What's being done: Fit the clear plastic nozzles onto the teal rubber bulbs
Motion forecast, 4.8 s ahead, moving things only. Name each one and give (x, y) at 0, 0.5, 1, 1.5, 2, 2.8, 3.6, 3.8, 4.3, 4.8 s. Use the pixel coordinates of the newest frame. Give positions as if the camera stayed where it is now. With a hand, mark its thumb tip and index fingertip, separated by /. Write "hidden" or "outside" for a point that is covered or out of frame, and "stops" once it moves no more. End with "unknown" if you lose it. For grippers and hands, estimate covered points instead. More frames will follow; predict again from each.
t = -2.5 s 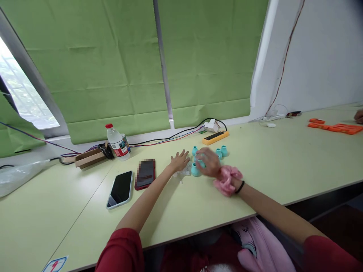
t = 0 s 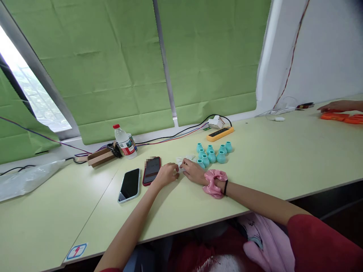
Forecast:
left hand: (177, 174)/(178, 173) (177, 173)/(179, 169) (176, 168)/(175, 166) (177, 175)/(177, 171) (178, 178)/(180, 176) (181, 173)/(182, 168) (181, 172)/(182, 165) (181, 173)/(181, 167) stops
right hand: (184, 171)/(180, 168) (182, 168)/(176, 164) (180, 181)/(177, 181) (183, 186)/(177, 183) (185, 181)/(181, 178) (181, 179)/(185, 171) (182, 177)/(183, 167) (182, 177)/(183, 168) (182, 177)/(182, 169) (182, 174)/(182, 170)

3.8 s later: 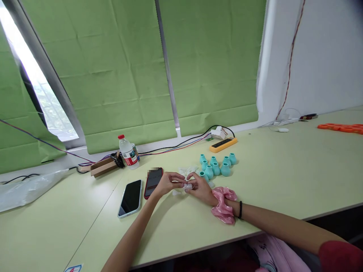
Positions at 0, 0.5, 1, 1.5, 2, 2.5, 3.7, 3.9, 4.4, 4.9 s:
clear plastic nozzle: (187, 187) (188, 186) (187, 184) (187, 184) (187, 184) (187, 182) (188, 182) (188, 182) (193, 177) (198, 172)
left hand: (185, 186)/(185, 180) (186, 187)/(187, 180) (184, 189)/(187, 180) (183, 188)/(188, 182) (183, 190)/(187, 184) (185, 188)/(189, 181) (188, 185)/(189, 176) (187, 182)/(188, 173) (190, 187)/(193, 182) (189, 188)/(192, 186)
right hand: (186, 190)/(187, 181) (186, 190)/(186, 181) (186, 187)/(187, 182) (186, 186)/(188, 181) (186, 186)/(188, 182) (186, 186)/(190, 179) (186, 186)/(187, 181) (186, 185)/(186, 180) (201, 168)/(195, 168) (198, 179)/(200, 173)

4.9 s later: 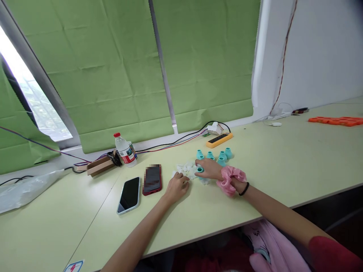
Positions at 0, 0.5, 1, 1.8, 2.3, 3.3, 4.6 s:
teal rubber bulb: (200, 171) (192, 172) (180, 176) (180, 178) (182, 183) (185, 183) (174, 175)
clear plastic nozzle: (195, 168) (199, 163) (193, 173) (190, 172) (190, 178) (191, 178) hidden
left hand: (187, 183)/(190, 181) (190, 182)/(188, 169) (181, 173)/(184, 173) (189, 180)/(187, 181) (189, 186)/(187, 181) (190, 185)/(188, 178) (180, 174)/(178, 173)
right hand: (195, 174)/(197, 168) (191, 165)/(195, 166) (189, 168)/(190, 171) (190, 175)/(196, 174) (193, 182)/(197, 180) (191, 178)/(199, 177) (191, 181)/(188, 178)

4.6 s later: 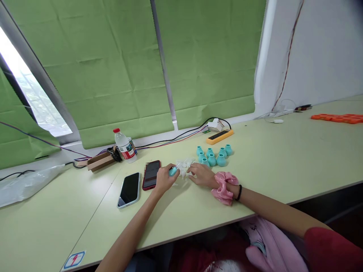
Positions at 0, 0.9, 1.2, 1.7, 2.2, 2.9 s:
teal rubber bulb: (173, 172) (177, 174) (174, 172) (176, 175) (178, 178) (181, 170)
clear plastic nozzle: hidden hidden hidden (186, 166) (187, 175) (188, 165)
left hand: (179, 170)/(177, 169) (183, 174)/(183, 171) (181, 171)/(181, 168) (186, 173)/(186, 170) (188, 179)/(188, 173) (190, 167)/(187, 164)
right hand: (190, 177)/(187, 174) (191, 176)/(187, 176) (191, 168)/(188, 167) (190, 165)/(188, 164) (191, 173)/(188, 173) (191, 159)/(189, 165)

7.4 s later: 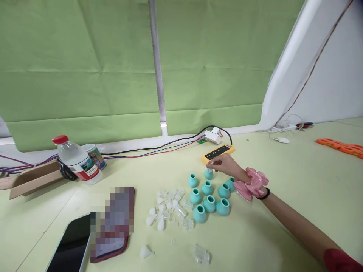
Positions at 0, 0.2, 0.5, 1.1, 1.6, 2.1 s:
teal rubber bulb: (209, 174) (208, 175) (212, 171) outside outside outside
clear plastic nozzle: (209, 167) (209, 168) (218, 163) outside outside outside
right hand: (208, 166)/(209, 168) (207, 166)/(209, 169) (217, 162)/(216, 161) outside outside outside

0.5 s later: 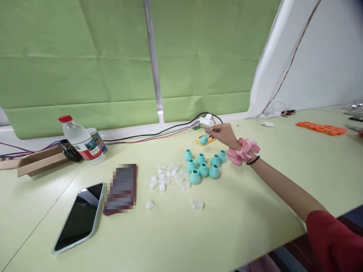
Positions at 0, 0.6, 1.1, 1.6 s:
teal rubber bulb: (204, 141) (181, 223) (180, 231) (180, 233)
clear plastic nozzle: (208, 134) (185, 204) (178, 206) (176, 211)
right hand: (207, 132)/(207, 133) (184, 194)/(187, 198) (174, 207)/(184, 215) (172, 220)/(175, 218)

